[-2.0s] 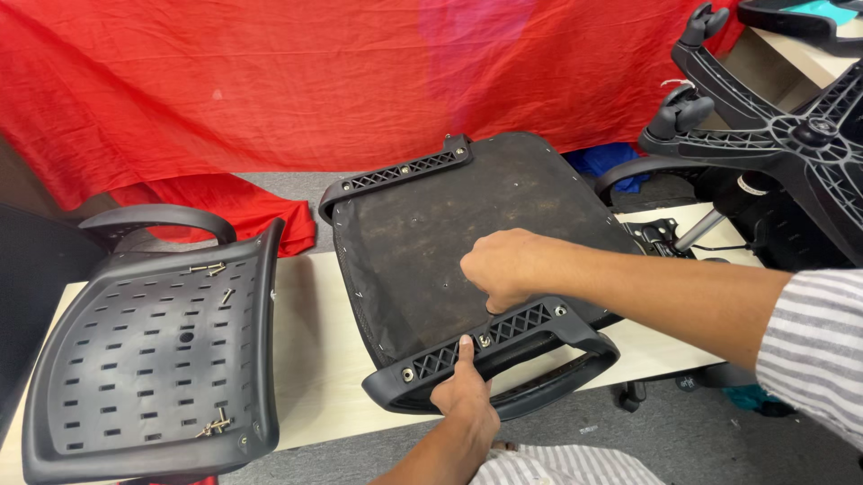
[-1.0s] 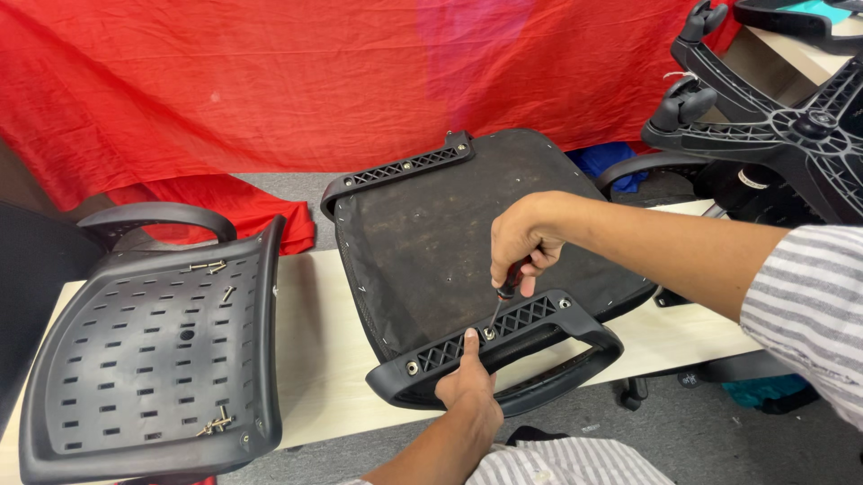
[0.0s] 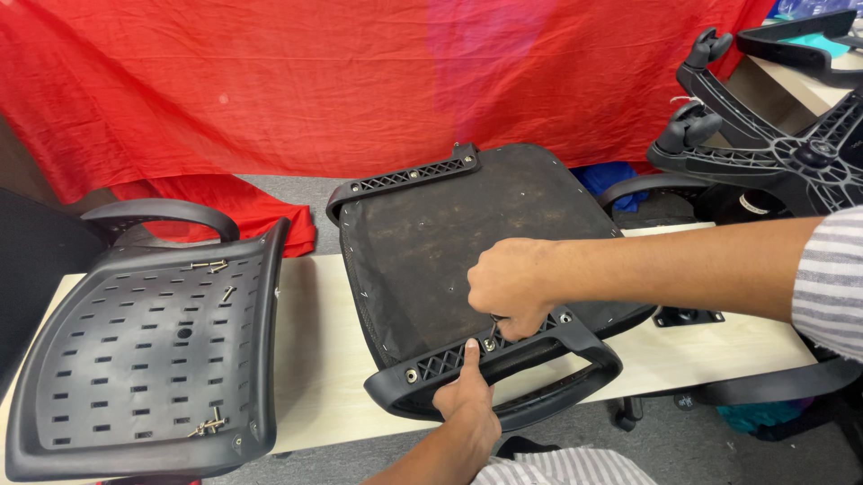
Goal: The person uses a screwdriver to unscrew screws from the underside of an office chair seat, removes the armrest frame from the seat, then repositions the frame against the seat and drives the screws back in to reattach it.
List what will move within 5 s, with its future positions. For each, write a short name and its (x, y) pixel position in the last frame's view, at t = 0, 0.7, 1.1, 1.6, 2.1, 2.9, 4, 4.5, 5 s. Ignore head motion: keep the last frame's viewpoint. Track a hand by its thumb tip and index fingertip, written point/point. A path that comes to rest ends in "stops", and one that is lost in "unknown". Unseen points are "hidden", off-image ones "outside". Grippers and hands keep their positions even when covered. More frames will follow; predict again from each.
red and black screwdriver: (496, 323) (500, 308) (497, 312) hidden hidden hidden (490, 323) (486, 305) (492, 309)
right hand: (521, 315)/(525, 298) (506, 309)/(531, 302) (514, 308)/(519, 298) (495, 309)/(513, 301) (503, 310)/(505, 292) (483, 304)/(507, 292) (482, 302)/(503, 292) (499, 307)/(486, 304) (480, 291)/(500, 290)

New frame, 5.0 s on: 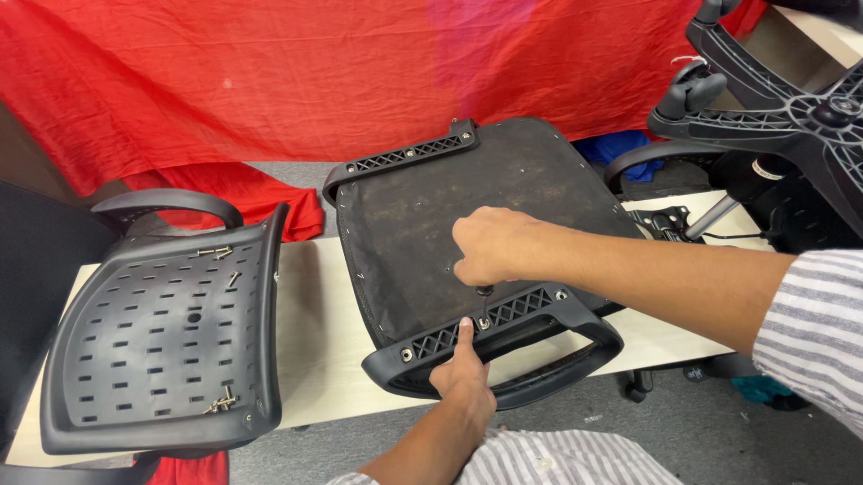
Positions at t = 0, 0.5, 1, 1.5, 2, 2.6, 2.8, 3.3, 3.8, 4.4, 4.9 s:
red and black screwdriver: (484, 288) (478, 280) (492, 282) (506, 290) (508, 290) (516, 288) (515, 294) (513, 298) (520, 295) stops
silver screw: (484, 322) (486, 324) (490, 329) (493, 333) (499, 338) stops
left hand: (465, 320)/(477, 342) (464, 318)/(474, 340) (464, 318)/(473, 341) (462, 320)/(465, 343) (460, 324)/(466, 342) (451, 323)/(458, 342) stops
right hand: (471, 271)/(493, 269) (490, 292)/(472, 268) (473, 258)/(484, 245) (505, 280)/(504, 257) (494, 287)/(498, 250) (517, 286)/(516, 254) (501, 289)/(514, 258) (518, 290)/(529, 247) (500, 292)/(515, 264) (522, 287)/(536, 239) (505, 285)/(515, 254)

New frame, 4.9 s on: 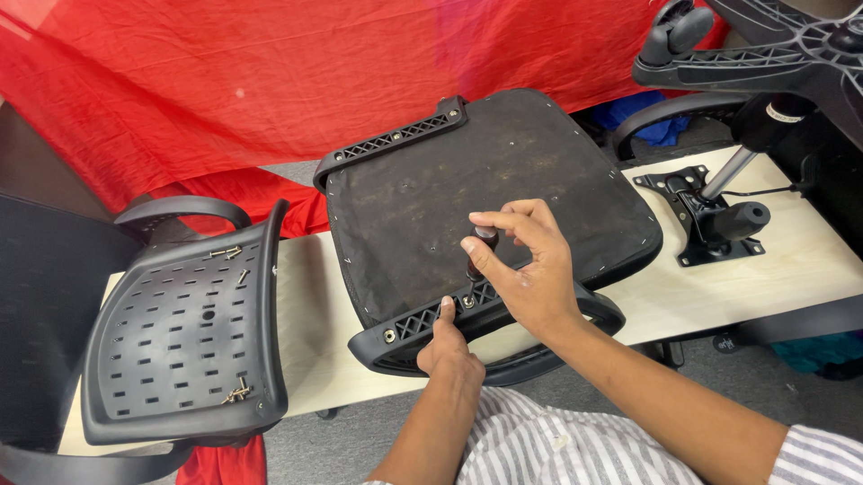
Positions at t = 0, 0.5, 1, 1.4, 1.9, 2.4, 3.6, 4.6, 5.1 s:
right hand: (465, 247)/(472, 215) (471, 252)/(469, 223) (467, 258)/(481, 217) (482, 260)/(476, 229) (460, 267)/(466, 236) (480, 264)/(470, 216) (462, 271)/(478, 217) (474, 270)/(474, 256) (475, 270)/(479, 252)

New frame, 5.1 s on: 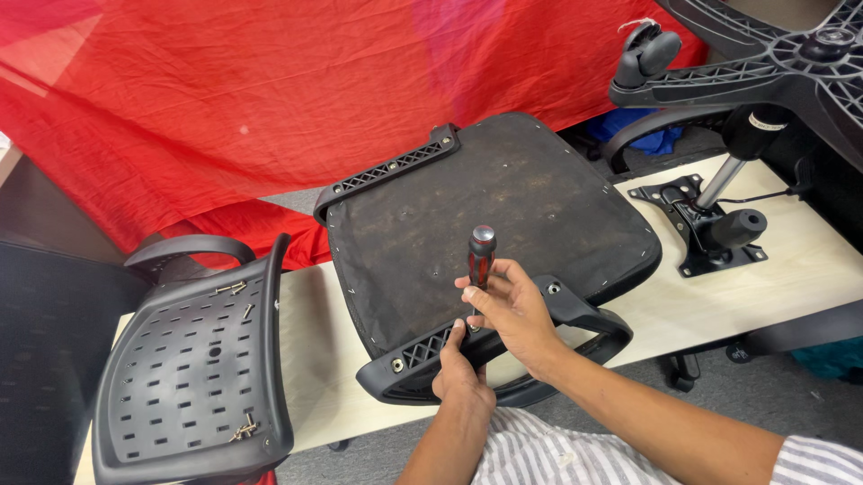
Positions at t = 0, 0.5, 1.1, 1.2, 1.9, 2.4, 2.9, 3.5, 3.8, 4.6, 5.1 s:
red and black screwdriver: (480, 261) (477, 260) (468, 271) (466, 269) (470, 263) (465, 263) (478, 254) (480, 256) (490, 269) (465, 273) (496, 259)

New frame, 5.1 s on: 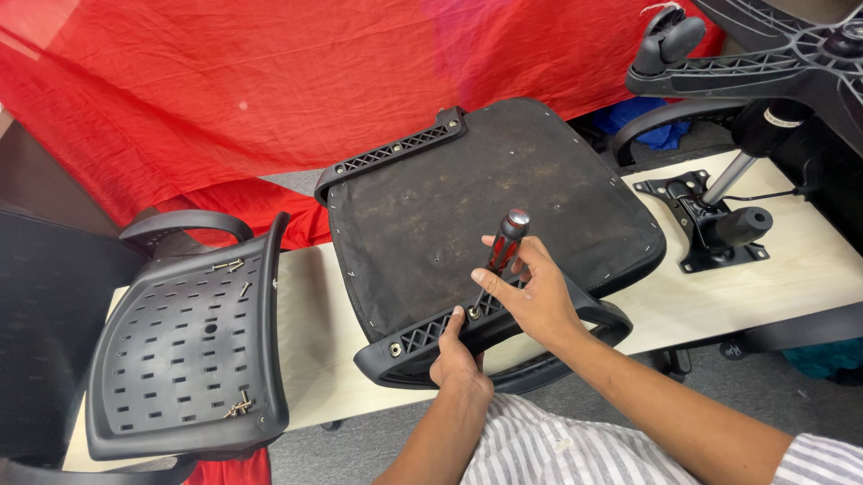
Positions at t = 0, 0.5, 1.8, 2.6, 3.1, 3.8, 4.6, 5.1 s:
red and black screwdriver: (504, 247) (494, 242) (503, 256) (480, 264) (473, 261) (481, 259) (497, 260) (486, 254)
right hand: (474, 278)/(483, 246) (484, 278)/(494, 242) (477, 281)/(481, 243) (459, 299)/(467, 242) (471, 288)/(474, 232) (465, 287)/(481, 227) (467, 287)/(480, 245) (468, 283)/(477, 260)

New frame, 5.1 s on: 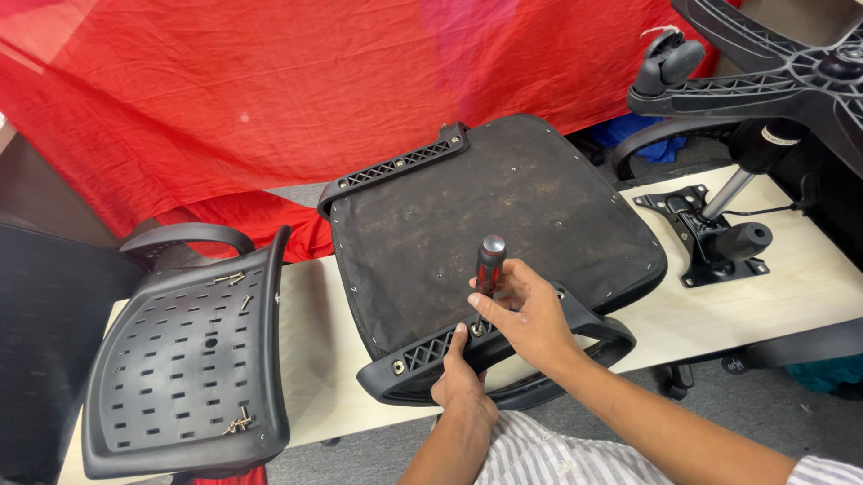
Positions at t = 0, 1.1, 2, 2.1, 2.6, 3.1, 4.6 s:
red and black screwdriver: (488, 269) (457, 276) (467, 276) (468, 273) (472, 265) (475, 275) (491, 273)
right hand: (471, 299)/(479, 276) (461, 308)/(463, 291) (462, 309)/(477, 294) (467, 304)/(475, 290) (467, 306)/(470, 279) (466, 311)/(472, 286) (475, 307)/(479, 268)

